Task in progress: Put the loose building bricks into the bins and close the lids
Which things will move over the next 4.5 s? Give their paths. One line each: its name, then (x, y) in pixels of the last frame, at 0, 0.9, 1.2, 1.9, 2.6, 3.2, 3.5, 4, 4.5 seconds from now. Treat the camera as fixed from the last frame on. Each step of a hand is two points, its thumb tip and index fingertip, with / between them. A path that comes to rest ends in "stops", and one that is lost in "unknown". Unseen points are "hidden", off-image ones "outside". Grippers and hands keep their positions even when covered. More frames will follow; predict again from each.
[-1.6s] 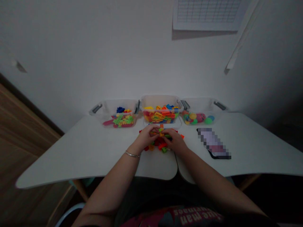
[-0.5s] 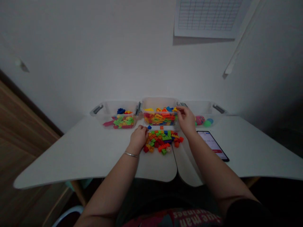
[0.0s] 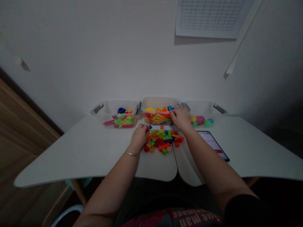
red building brick: hidden hidden (160, 135) (170, 117) hidden hidden hidden hidden hidden
small blue building brick: (151, 127) (151, 127) (151, 127) (151, 127) (151, 127) (151, 127) (152, 126) (159, 128) (160, 131)
left hand: (147, 131)/(150, 129) (157, 132)/(156, 122) (159, 135)/(158, 123) (146, 127)/(146, 120) (151, 134)/(152, 128) (150, 132)/(152, 128) (150, 130)/(153, 127) (156, 132)/(158, 130) (157, 131)/(158, 133)
right hand: (170, 112)/(169, 116) (163, 135)/(158, 129) (160, 138)/(155, 133) (170, 119)/(169, 115) (171, 110)/(170, 113) (168, 114)/(169, 110) (170, 115)/(169, 109) (157, 134)/(156, 124) (158, 134)/(158, 130)

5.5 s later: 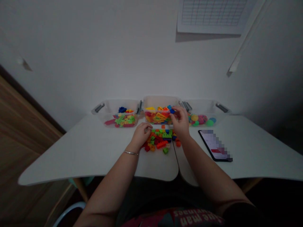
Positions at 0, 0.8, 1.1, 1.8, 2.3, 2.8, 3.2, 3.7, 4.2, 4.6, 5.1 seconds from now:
small orange building brick: (163, 127) (163, 127) (163, 127) (163, 126) (167, 127) (173, 116) (175, 108) hidden hidden hidden hidden
left hand: (149, 130)/(152, 128) (150, 132)/(152, 132) (150, 132)/(152, 132) (151, 132)/(153, 132) (151, 132)/(153, 132) (151, 132)/(153, 132) (149, 132)/(152, 132) (150, 130)/(153, 130) (154, 134)/(158, 131) (151, 133)/(152, 131) (149, 131)/(149, 132)
right hand: (172, 114)/(171, 109) (170, 113)/(170, 112) (169, 113)/(169, 110) (162, 131)/(160, 127) (169, 128)/(165, 127) (174, 119)/(172, 113) (177, 107)/(175, 106) (172, 112)/(170, 113) (169, 122)/(170, 115) (163, 133)/(162, 128) (163, 134)/(161, 130)

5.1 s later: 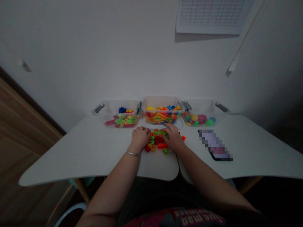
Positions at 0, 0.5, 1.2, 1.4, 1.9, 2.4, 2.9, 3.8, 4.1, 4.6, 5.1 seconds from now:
lime green building brick: hidden hidden (165, 133) (168, 126) (176, 107) hidden hidden hidden hidden hidden hidden
left hand: (149, 132)/(149, 132) (153, 130)/(157, 129) (157, 133)/(163, 135) (152, 130)/(157, 129) (151, 133)/(153, 131) (151, 136)/(154, 131) (147, 132)/(145, 129) (153, 132)/(154, 130) (152, 133)/(154, 132) (153, 134)/(154, 131) (154, 135)/(153, 133)
right hand: (163, 135)/(161, 130) (164, 133)/(160, 129) (162, 133)/(159, 130) (168, 127)/(165, 124) (176, 108)/(173, 105) (170, 112)/(168, 113) (162, 125)/(158, 126) (159, 132)/(157, 130) stops

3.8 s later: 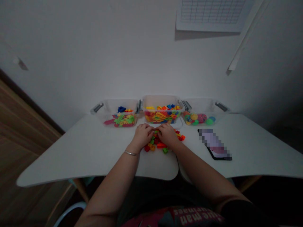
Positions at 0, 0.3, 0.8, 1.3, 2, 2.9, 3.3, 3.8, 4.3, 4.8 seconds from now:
orange building brick: hidden hidden hidden (158, 132) (172, 112) hidden hidden hidden hidden hidden
lime green building brick: hidden hidden hidden hidden hidden hidden hidden (156, 133) (157, 131) (167, 119)
left hand: (152, 132)/(153, 129) (151, 132)/(153, 131) (152, 133)/(153, 130) (154, 134)/(153, 132) (153, 134)/(155, 131) (153, 135)/(153, 135) (151, 132)/(154, 131) (146, 130)/(149, 129) stops
right hand: (158, 132)/(156, 130) (159, 131)/(156, 129) (158, 133)/(156, 130) (159, 132)/(157, 131) (172, 114)/(169, 110) (164, 110)/(166, 112) (166, 117)/(163, 112) (157, 137)/(155, 137) (159, 134)/(156, 133) (167, 121)/(167, 115)

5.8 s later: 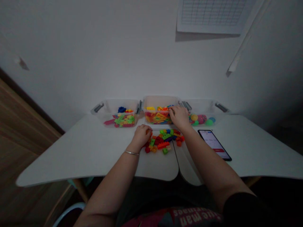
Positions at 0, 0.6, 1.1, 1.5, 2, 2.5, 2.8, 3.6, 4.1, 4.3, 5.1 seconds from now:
yellow-orange building brick: hidden hidden hidden hidden hidden (162, 131) (162, 130) (179, 106) hidden hidden hidden
left hand: (149, 131)/(151, 131) (148, 131)/(151, 130) (149, 131)/(152, 131) (151, 132)/(154, 132) (156, 135)/(159, 133) (154, 133)/(156, 132) stops
right hand: (170, 110)/(168, 109) (169, 115)/(166, 112) (164, 132)/(162, 132) (162, 132)/(160, 131) (162, 131)/(162, 130) (163, 131)/(163, 131) (163, 129)/(163, 128) (182, 108)/(179, 105) (172, 114)/(172, 111) (171, 115)/(171, 110) (173, 132)/(172, 128)

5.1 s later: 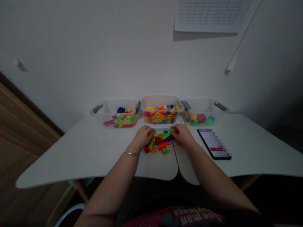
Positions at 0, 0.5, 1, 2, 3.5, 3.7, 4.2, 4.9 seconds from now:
long lime green building brick: (171, 131) (171, 132) (173, 130) (161, 133) (171, 108) stops
left hand: (152, 133)/(155, 133) (152, 133)/(155, 133) (152, 133)/(155, 132) (160, 135)/(161, 131) (152, 132)/(156, 130) (153, 132)/(156, 130) (153, 132)/(157, 131) (157, 134)/(159, 134)
right hand: (172, 132)/(171, 128) (171, 133)/(173, 132) (170, 132)/(172, 127) (163, 131)/(165, 132) (175, 109)/(174, 110) (175, 110)/(173, 112) (170, 123)/(168, 122) (166, 137)/(166, 136)

